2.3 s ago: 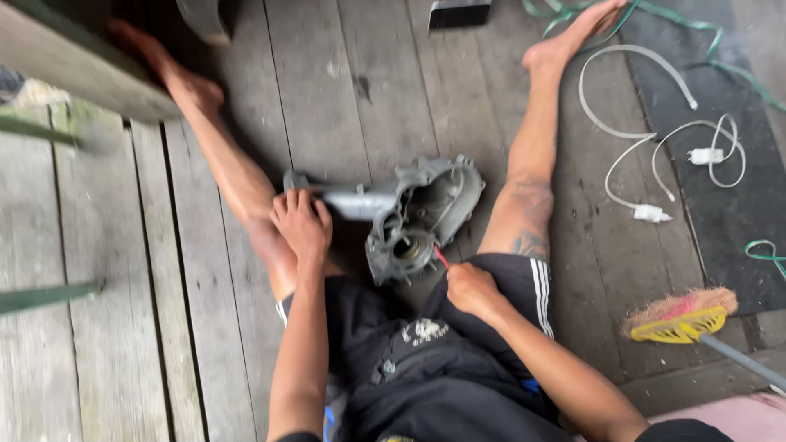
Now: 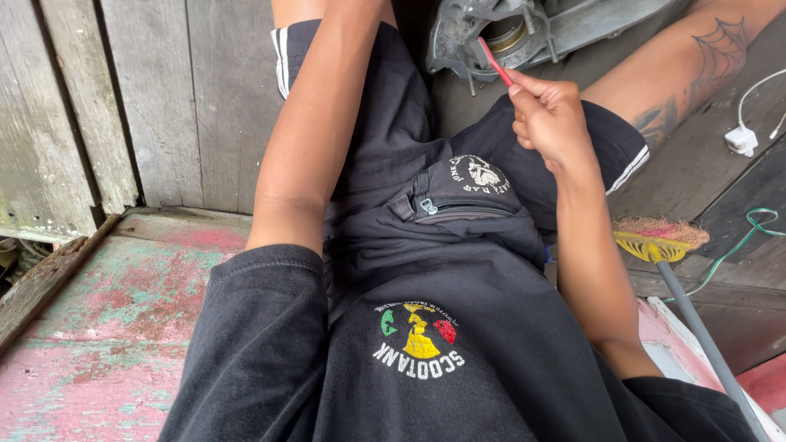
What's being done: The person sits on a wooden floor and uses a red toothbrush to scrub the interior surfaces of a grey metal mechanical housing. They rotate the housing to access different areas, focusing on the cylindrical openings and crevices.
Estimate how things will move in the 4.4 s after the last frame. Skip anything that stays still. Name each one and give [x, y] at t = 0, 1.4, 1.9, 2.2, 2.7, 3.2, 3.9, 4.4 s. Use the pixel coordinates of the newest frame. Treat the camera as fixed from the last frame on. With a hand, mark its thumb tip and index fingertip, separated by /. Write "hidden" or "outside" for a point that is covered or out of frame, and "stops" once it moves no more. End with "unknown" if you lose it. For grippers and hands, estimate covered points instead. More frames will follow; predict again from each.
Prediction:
red toothbrush: [497, 66] [496, 66] [485, 38] [501, 52] [525, 31] [530, 44] [517, 72] [492, 66]
right hand: [511, 92]/[503, 67] [506, 106]/[504, 77] [490, 64]/[488, 38] [508, 105]/[509, 71] [532, 81]/[529, 31] [533, 91]/[519, 73] [526, 94]/[520, 96] [509, 90]/[493, 71]

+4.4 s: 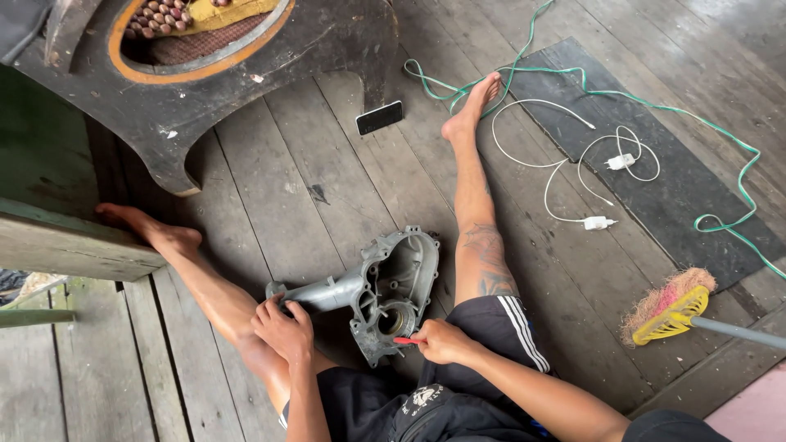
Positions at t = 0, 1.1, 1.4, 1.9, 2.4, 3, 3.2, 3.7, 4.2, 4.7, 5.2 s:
red toothbrush: [407, 340] [404, 354] [389, 349] [420, 332] [431, 320] [425, 314] [426, 318] [394, 334] stops
left hand: [286, 305]/[282, 297] [291, 302]/[276, 295] [295, 294]/[283, 287] [294, 290]/[285, 285] [290, 295]/[286, 288] [285, 303]/[284, 289] stops
right hand: [424, 342]/[412, 340] [422, 355]/[406, 356] [410, 356]/[394, 348] [437, 326]/[428, 332] [449, 324]/[442, 322] [445, 325]/[434, 313] [443, 324]/[432, 314] [418, 345]/[397, 328] [418, 343]/[390, 328] [423, 344]/[406, 337] [420, 345]/[397, 332]

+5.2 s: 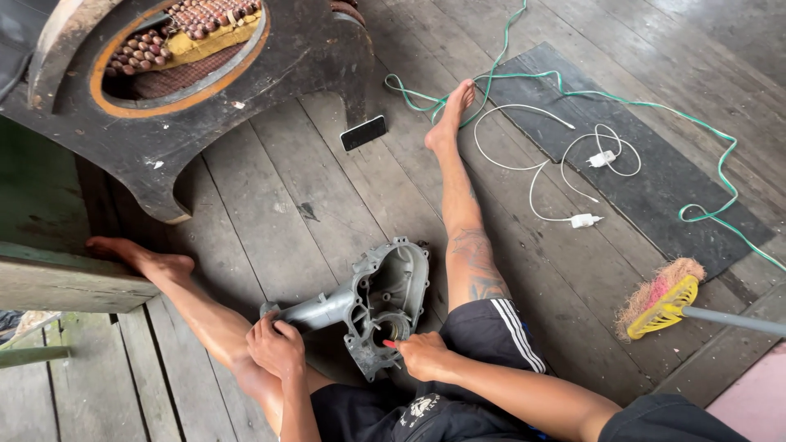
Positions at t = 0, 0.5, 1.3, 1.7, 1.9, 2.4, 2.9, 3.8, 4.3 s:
right hand: [415, 356]/[392, 344] [420, 358]/[401, 344] [408, 357]/[391, 344] [415, 359]/[396, 343] [410, 355]/[394, 339] [408, 357]/[395, 348] [418, 360]/[402, 346] [422, 362]/[407, 356] [410, 343]/[402, 352]

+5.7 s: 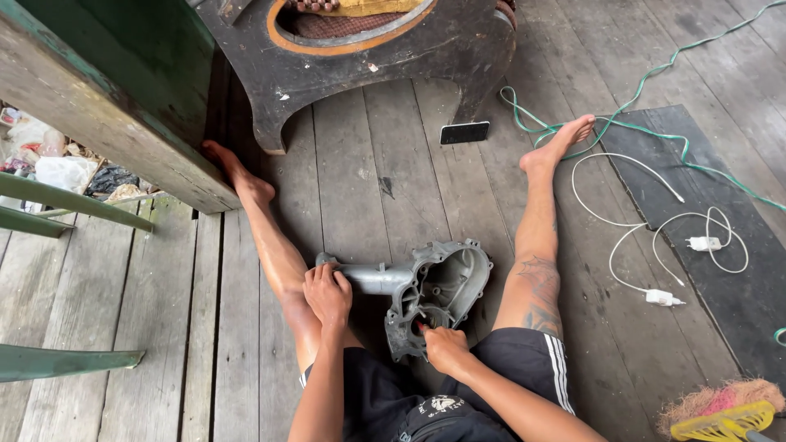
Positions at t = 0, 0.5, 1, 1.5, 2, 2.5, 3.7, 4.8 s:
red toothbrush: [421, 327] [421, 331] [436, 337] [451, 267] [451, 282] [453, 274] [438, 281] [430, 304]
right hand: [443, 346]/[431, 344] [440, 350]/[431, 345] [452, 349]/[439, 335] [460, 284]/[453, 266] [459, 298]/[452, 279] [460, 293]/[453, 275] [447, 297]/[443, 281] [436, 313]/[430, 300]

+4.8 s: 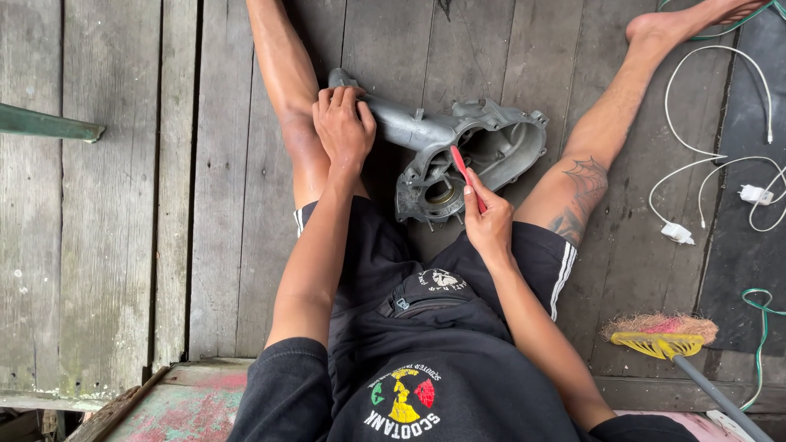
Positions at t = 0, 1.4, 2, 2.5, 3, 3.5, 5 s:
red toothbrush: [465, 176] [468, 154] [465, 159] [465, 157] [465, 157] [465, 157] [449, 160]
right hand: [468, 187]/[467, 170] [473, 164]/[469, 151] [479, 169]/[476, 175] [484, 164]/[471, 157] [470, 154]/[466, 146] [469, 163]/[461, 156] [460, 181]/[456, 169]

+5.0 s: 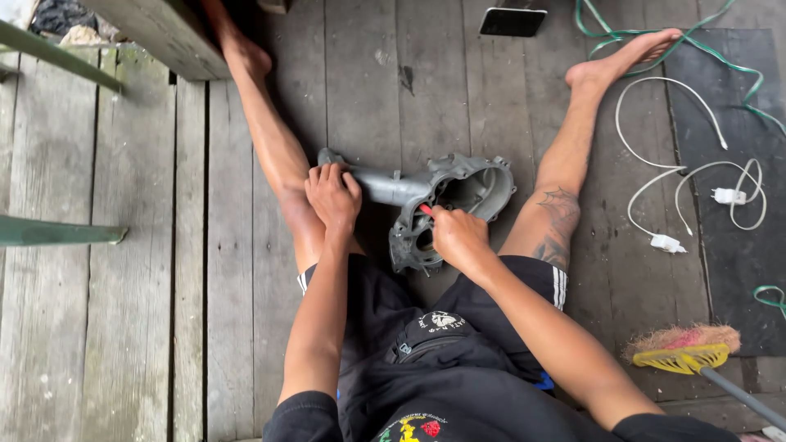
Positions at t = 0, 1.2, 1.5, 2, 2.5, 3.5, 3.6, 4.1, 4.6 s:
red toothbrush: [427, 211] [425, 210] [424, 209] [436, 220] [427, 230] [414, 215] [426, 215] stops
right hand: [440, 228]/[436, 217] [417, 218]/[421, 215] [428, 229]/[425, 217] [424, 232]/[421, 217] [414, 218]/[418, 228] [412, 217]/[421, 235] [420, 222]/[429, 242] [417, 223]/[424, 240] [417, 224]/[423, 238]

